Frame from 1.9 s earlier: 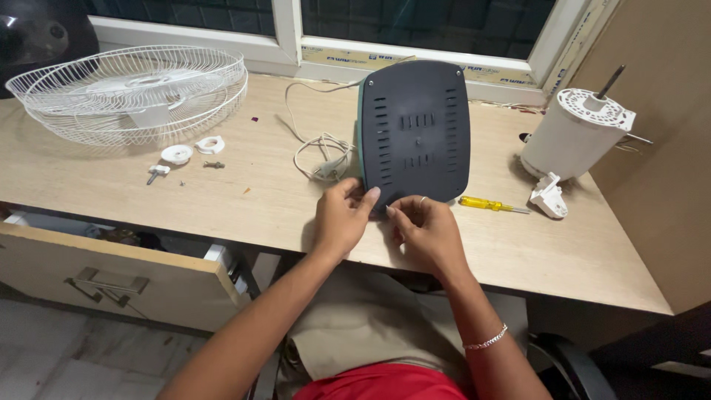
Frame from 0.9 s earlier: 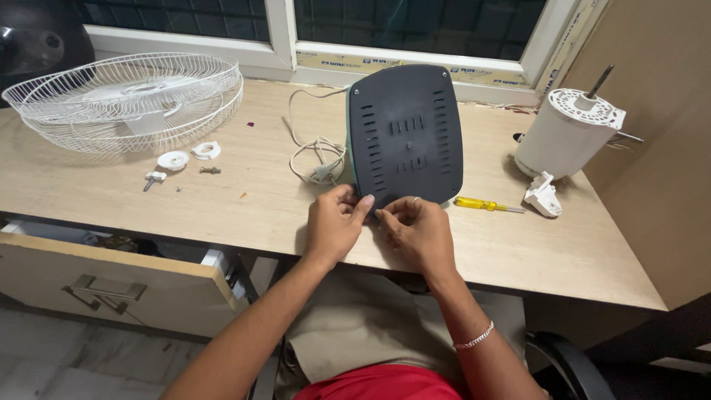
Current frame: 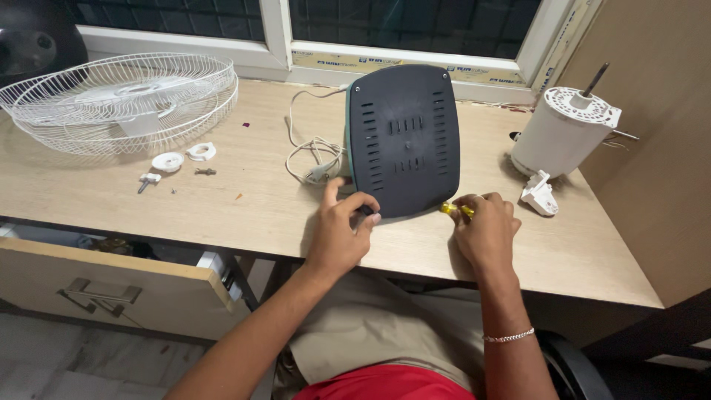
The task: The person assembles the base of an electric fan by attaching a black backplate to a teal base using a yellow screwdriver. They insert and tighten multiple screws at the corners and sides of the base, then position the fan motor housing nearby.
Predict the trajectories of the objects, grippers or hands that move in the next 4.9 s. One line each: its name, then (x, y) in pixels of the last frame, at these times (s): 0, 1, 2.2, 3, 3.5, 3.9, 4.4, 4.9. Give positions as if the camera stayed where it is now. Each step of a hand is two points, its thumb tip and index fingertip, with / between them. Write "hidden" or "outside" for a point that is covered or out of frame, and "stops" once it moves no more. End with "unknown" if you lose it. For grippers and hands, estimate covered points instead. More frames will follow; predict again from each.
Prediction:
yellow screwdriver: (467, 211) (403, 215) (400, 220) stops
right hand: (454, 215)/(457, 204) (413, 221)/(422, 204) (404, 225)/(412, 204) (408, 225)/(416, 205) (407, 225)/(414, 212) (412, 224)/(420, 206) (403, 225)/(417, 204) (403, 224)/(410, 213)

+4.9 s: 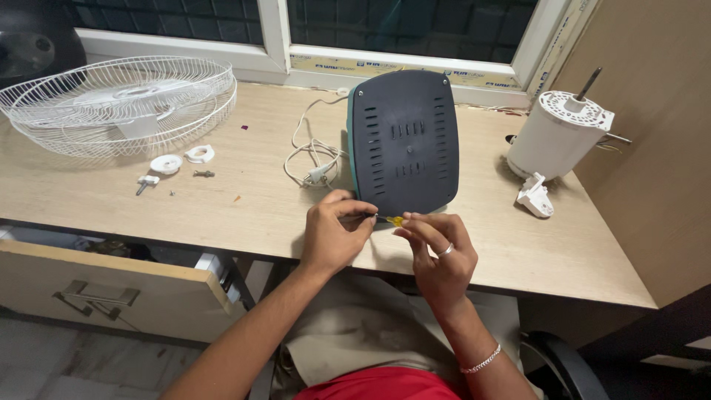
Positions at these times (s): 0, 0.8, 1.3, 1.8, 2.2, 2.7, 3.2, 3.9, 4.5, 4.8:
teal fan base with black backplate: (404, 144) (401, 145) (396, 145) (394, 146) (395, 145) (394, 145) stops
yellow screwdriver: (400, 222) (398, 220) (393, 228) (395, 232) (394, 232) (395, 236) (394, 231) (399, 235) (487, 210) (480, 215)
small silver screw: (375, 214) (373, 215) (373, 218) (372, 219) (373, 218) (373, 218) (372, 217) (356, 120) stops
left hand: (374, 218)/(374, 211) (367, 213)/(348, 185) (367, 211)/(359, 204) (367, 212)/(359, 203) (368, 212)/(360, 205) (368, 212)/(359, 205) (368, 211)/(361, 207) (366, 210)/(361, 206) (331, 184)/(324, 176) (349, 195)/(327, 169)
right hand: (400, 225)/(407, 213) (403, 226)/(408, 208) (394, 245)/(393, 226) (396, 239)/(393, 227) (388, 227)/(393, 233) (382, 244)/(392, 224) (390, 233)/(387, 224) (386, 235)/(390, 226) (469, 222)/(476, 208) (460, 222)/(471, 211)

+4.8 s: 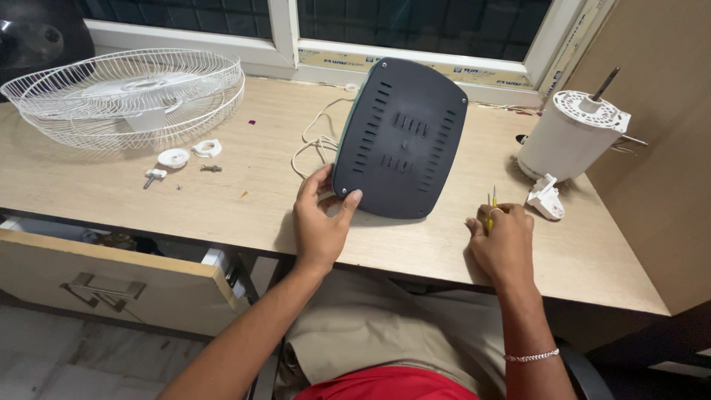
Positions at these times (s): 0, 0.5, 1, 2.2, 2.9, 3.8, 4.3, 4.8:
teal fan base with black backplate: (400, 140) (402, 140) (402, 146) (420, 156) stops
left hand: (358, 192)/(335, 164) (359, 187)/(329, 163) (369, 196)/(333, 157) (360, 199)/(348, 172) (363, 202)/(343, 175) (353, 192)/(336, 175) (340, 195)/(325, 181) (185, 176)/(166, 163)
right hand: (470, 221)/(481, 210) (443, 207)/(466, 178) (414, 220)/(423, 199) (397, 237)/(397, 222) stops

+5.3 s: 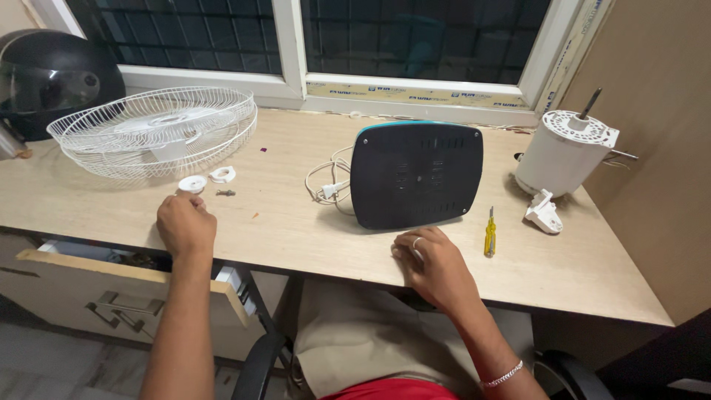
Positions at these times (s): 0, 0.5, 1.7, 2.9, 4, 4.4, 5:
teal fan base with black backplate: (417, 176) (417, 176) (417, 176) (424, 176) (432, 175) stops
small silver screw: hidden hidden (404, 237) (383, 233) stops
left hand: (200, 207)/(199, 206) (298, 194)/(297, 190) (402, 230)/(394, 221) (377, 230)/(362, 199) (379, 237)/(369, 201) (378, 232)/(370, 203) (383, 227)/(371, 204)
right hand: (398, 252)/(398, 244) (398, 254)/(397, 245) (406, 244)/(409, 237) (386, 240)/(389, 233) (390, 235)/(388, 227) (392, 234)/(392, 227) (390, 236)/(394, 230)

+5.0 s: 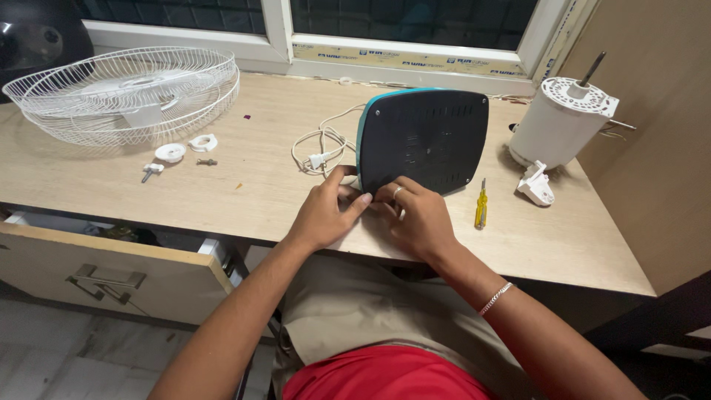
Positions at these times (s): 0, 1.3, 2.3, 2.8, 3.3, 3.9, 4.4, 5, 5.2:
yellow screwdriver: (481, 204) (475, 200) (403, 228) (403, 226) (401, 221) stops
left hand: (369, 198)/(357, 174) (378, 214)/(378, 201) stops
right hand: (377, 206)/(380, 200) (472, 210)/(480, 196) (394, 240)/(399, 221) (395, 237)/(405, 219) (406, 233)/(414, 220) (403, 231)/(411, 219) (400, 232)/(410, 219) (406, 229)/(413, 220) (399, 230)/(413, 220)

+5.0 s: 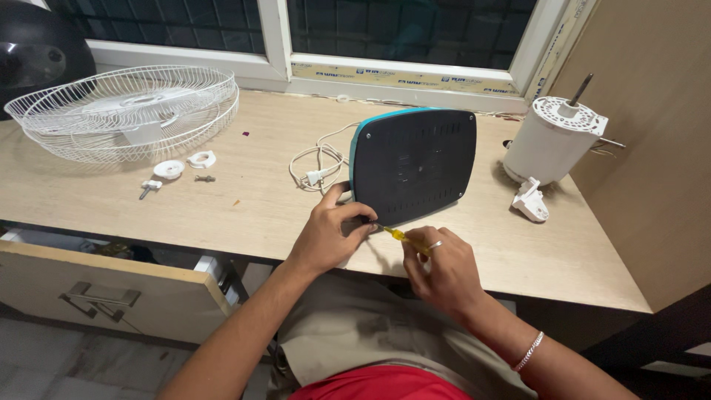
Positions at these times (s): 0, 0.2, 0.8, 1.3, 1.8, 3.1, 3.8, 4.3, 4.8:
left hand: (376, 230)/(374, 216) (376, 229)/(374, 215) (372, 231)/(374, 215) (372, 229)/(373, 214) (372, 228)/(374, 213) (367, 224)/(372, 210) (363, 224)/(372, 208) stops
right hand: (404, 246)/(411, 237) (397, 247)/(411, 237) (403, 246)/(412, 238) (403, 246)/(410, 237) (401, 250)/(407, 239) (395, 252)/(403, 246) (396, 243)/(406, 244) (394, 251)/(403, 247) (388, 250)/(397, 248)

